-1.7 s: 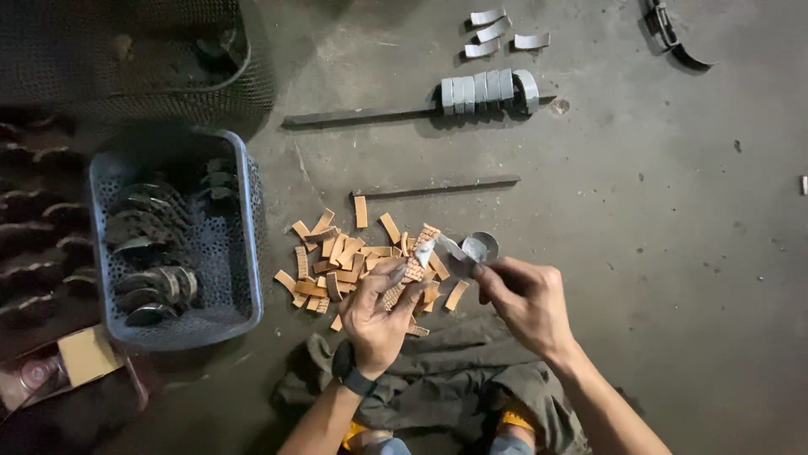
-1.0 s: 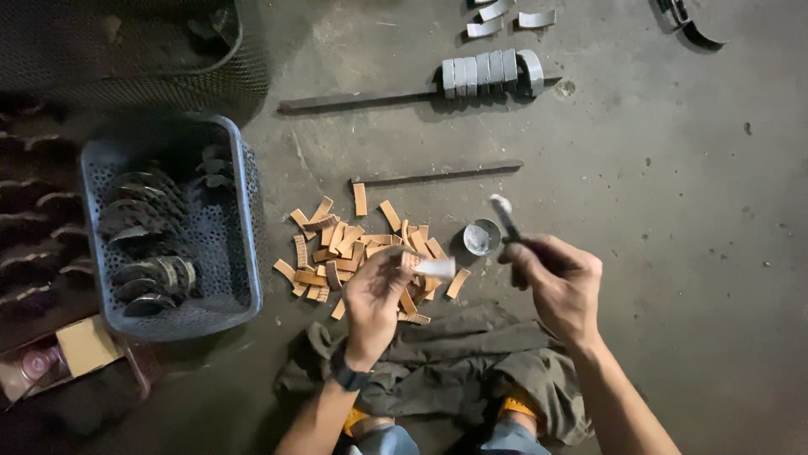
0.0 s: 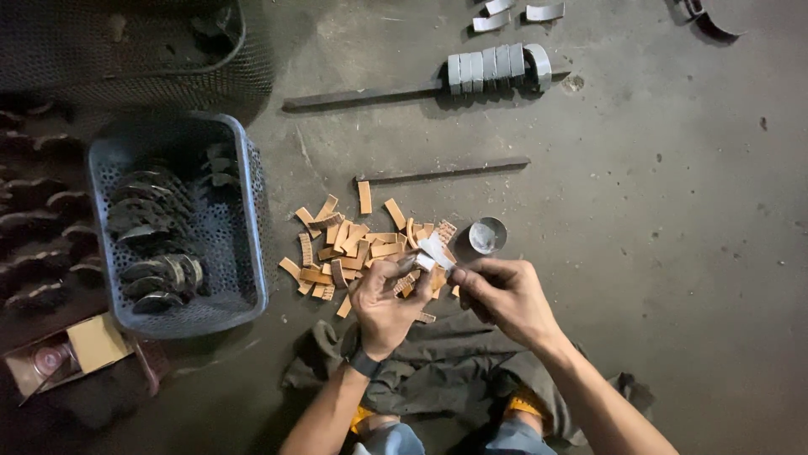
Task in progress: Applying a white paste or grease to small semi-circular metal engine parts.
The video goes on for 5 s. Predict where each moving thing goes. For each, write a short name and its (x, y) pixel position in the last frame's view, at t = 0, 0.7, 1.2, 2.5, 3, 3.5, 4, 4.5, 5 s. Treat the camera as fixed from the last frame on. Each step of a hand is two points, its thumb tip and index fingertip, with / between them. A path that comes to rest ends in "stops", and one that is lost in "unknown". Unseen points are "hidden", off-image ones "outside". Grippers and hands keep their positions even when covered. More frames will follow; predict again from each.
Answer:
flat metal spatula: (444, 260) (471, 234) (500, 258) (490, 262) (489, 266) (490, 271) stops
small curved tan lining: (434, 246) (442, 242) (423, 10) (438, 15) stops
left hand: (427, 276)/(409, 269) (440, 273)/(416, 271) (410, 25)/(400, 18) (374, 319)/(364, 312) (384, 275)/(379, 255) (341, 248)/(336, 239) (382, 254)/(374, 231) (400, 278)/(395, 258) (387, 292)/(381, 272)
right hand: (466, 274)/(459, 282) (489, 245)/(488, 242) (513, 268)/(507, 273) (501, 281)/(506, 268) (500, 284)/(503, 272) (498, 288)/(502, 277) (498, 285)/(501, 275) (495, 287)/(498, 275) (491, 289)/(494, 277)

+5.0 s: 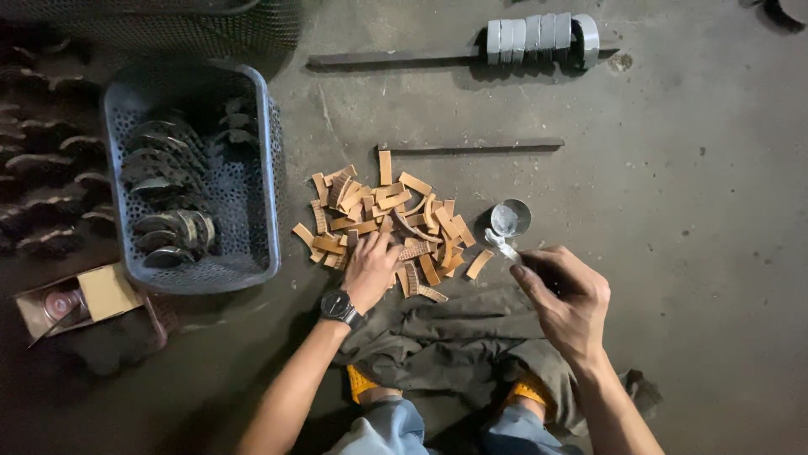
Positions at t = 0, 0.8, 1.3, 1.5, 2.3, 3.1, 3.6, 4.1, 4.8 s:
flat metal spatula: (513, 254) (463, 246) (477, 237) (503, 221) (489, 194) (475, 244) (528, 190) (530, 246) (518, 230)
small curved tan lining: hidden (454, 235) (464, 237) (466, 237) (481, 240) (457, 221) (467, 194) outside hidden
left hand: (401, 266)/(397, 246) (442, 266)/(427, 252) (451, 263)/(427, 260) (450, 266)/(432, 254) (456, 264)/(449, 239) (441, 251)/(423, 241) (441, 235)/(427, 220) outside (404, 35)/(386, 56)
right hand: (517, 270)/(522, 258) (483, 262)/(475, 267) (496, 254)/(497, 250) (523, 238)/(518, 235) (503, 222)/(497, 217) (500, 254)/(498, 250) (543, 212)/(531, 218) (542, 255)/(536, 267) (531, 242)/(528, 239)

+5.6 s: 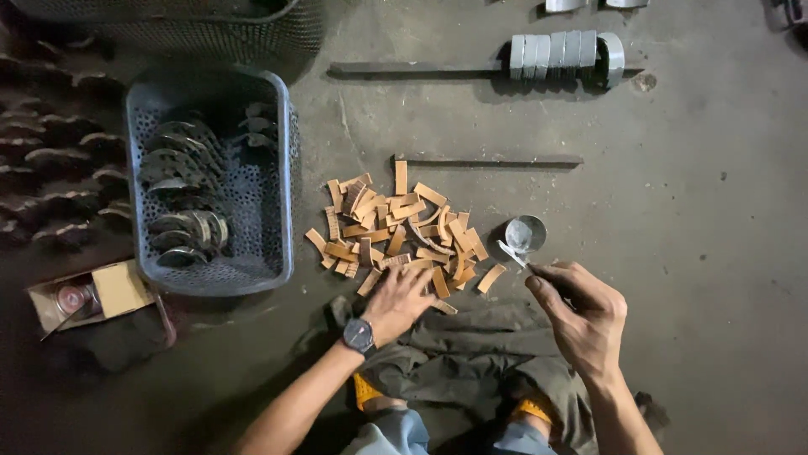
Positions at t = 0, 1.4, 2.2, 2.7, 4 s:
flat metal spatula: (521, 262) (520, 262) (500, 255) (498, 247) (511, 207)
small curved tan lining: hidden hidden (444, 238) (461, 239) (485, 253)
left hand: (415, 297)/(428, 292) (410, 255)/(401, 230) (437, 266)/(423, 244) (455, 270)/(438, 261) (471, 279)/(457, 241)
right hand: (534, 282)/(535, 269) (534, 282)/(534, 269) (518, 280)/(509, 284) (521, 270)/(514, 274) (512, 241)/(511, 231)

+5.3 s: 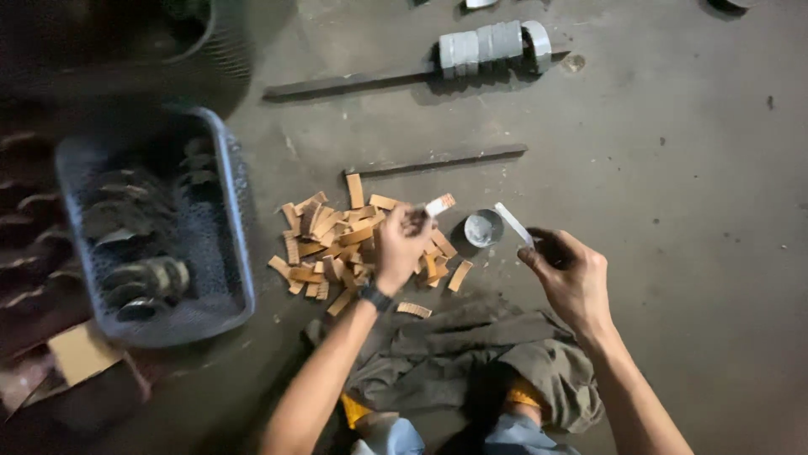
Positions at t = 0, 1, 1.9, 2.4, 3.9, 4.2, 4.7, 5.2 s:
flat metal spatula: (518, 229) (507, 250) (520, 256) (501, 248) (501, 282) (507, 267) (548, 238) (536, 235)
small curved tan lining: (437, 206) (449, 183) (445, 221) (460, 236) outside outside stops
left hand: (429, 220)/(422, 210) (469, 234)/(464, 200) (435, 249)/(423, 233) (455, 269)/(436, 260) outside outside (100, 267)/(94, 277) (141, 227)/(121, 242)
right hand: (524, 250)/(531, 235) (521, 261)/(519, 265) (536, 275)/(523, 285) (517, 266)/(509, 269) (512, 290)/(515, 282) (513, 277)/(520, 267) (539, 257)/(539, 254) (542, 254)/(549, 247)

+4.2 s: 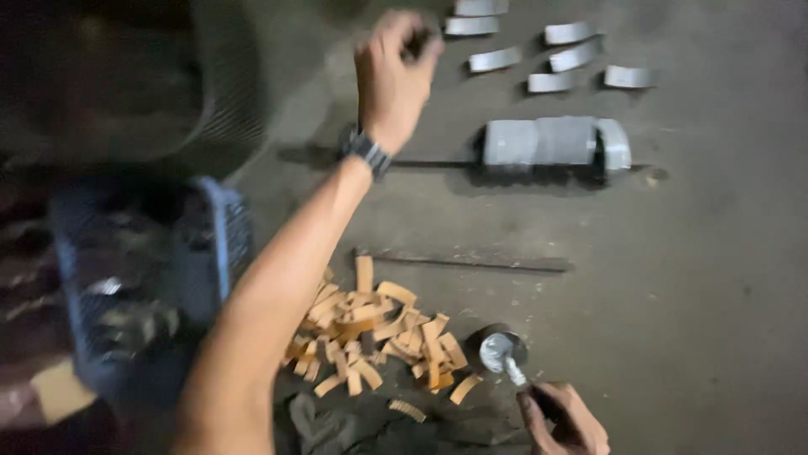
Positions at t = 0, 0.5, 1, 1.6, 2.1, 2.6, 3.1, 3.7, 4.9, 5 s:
flat metal spatula: (521, 380) (573, 325) (561, 325) outside outside outside outside outside (549, 396) (547, 395)
semi-circular metal shoe: hidden hidden hidden (243, 448) outside outside outside outside (482, 143) (486, 143)
left hand: (439, 44)/(417, 34) (71, 342)/(65, 349) (131, 273)/(109, 285) (285, 433)/(287, 426) outside outside outside outside (483, 172)/(465, 171) (475, 193)/(457, 186)
right hand: (527, 395)/(537, 385) (559, 343)/(560, 338) (563, 349)/(573, 341) outside outside outside outside outside (555, 424)/(553, 410) (555, 424)/(554, 410)

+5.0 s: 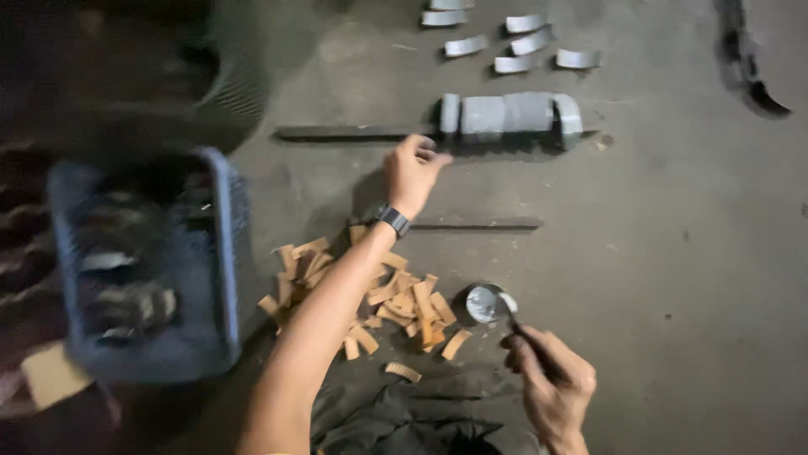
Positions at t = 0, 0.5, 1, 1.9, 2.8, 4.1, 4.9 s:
flat metal spatula: (511, 318) (507, 281) (495, 309) (474, 385) (479, 420) (477, 412) (510, 297)
semi-circular metal shoe: hidden hidden hidden (437, 355) (450, 375) (449, 359) (438, 115)
left hand: (448, 159)/(433, 154) (128, 241)/(113, 242) (154, 204)/(137, 213) (434, 416)/(427, 390) (444, 436)/(437, 411) (441, 414)/(445, 395) (439, 140)/(428, 127)
right hand: (519, 341)/(518, 330) (514, 306)/(521, 300) (501, 330)/(508, 322) (513, 407)/(505, 394) (510, 445)/(514, 430) (518, 396)/(518, 384) (518, 317)/(517, 303)

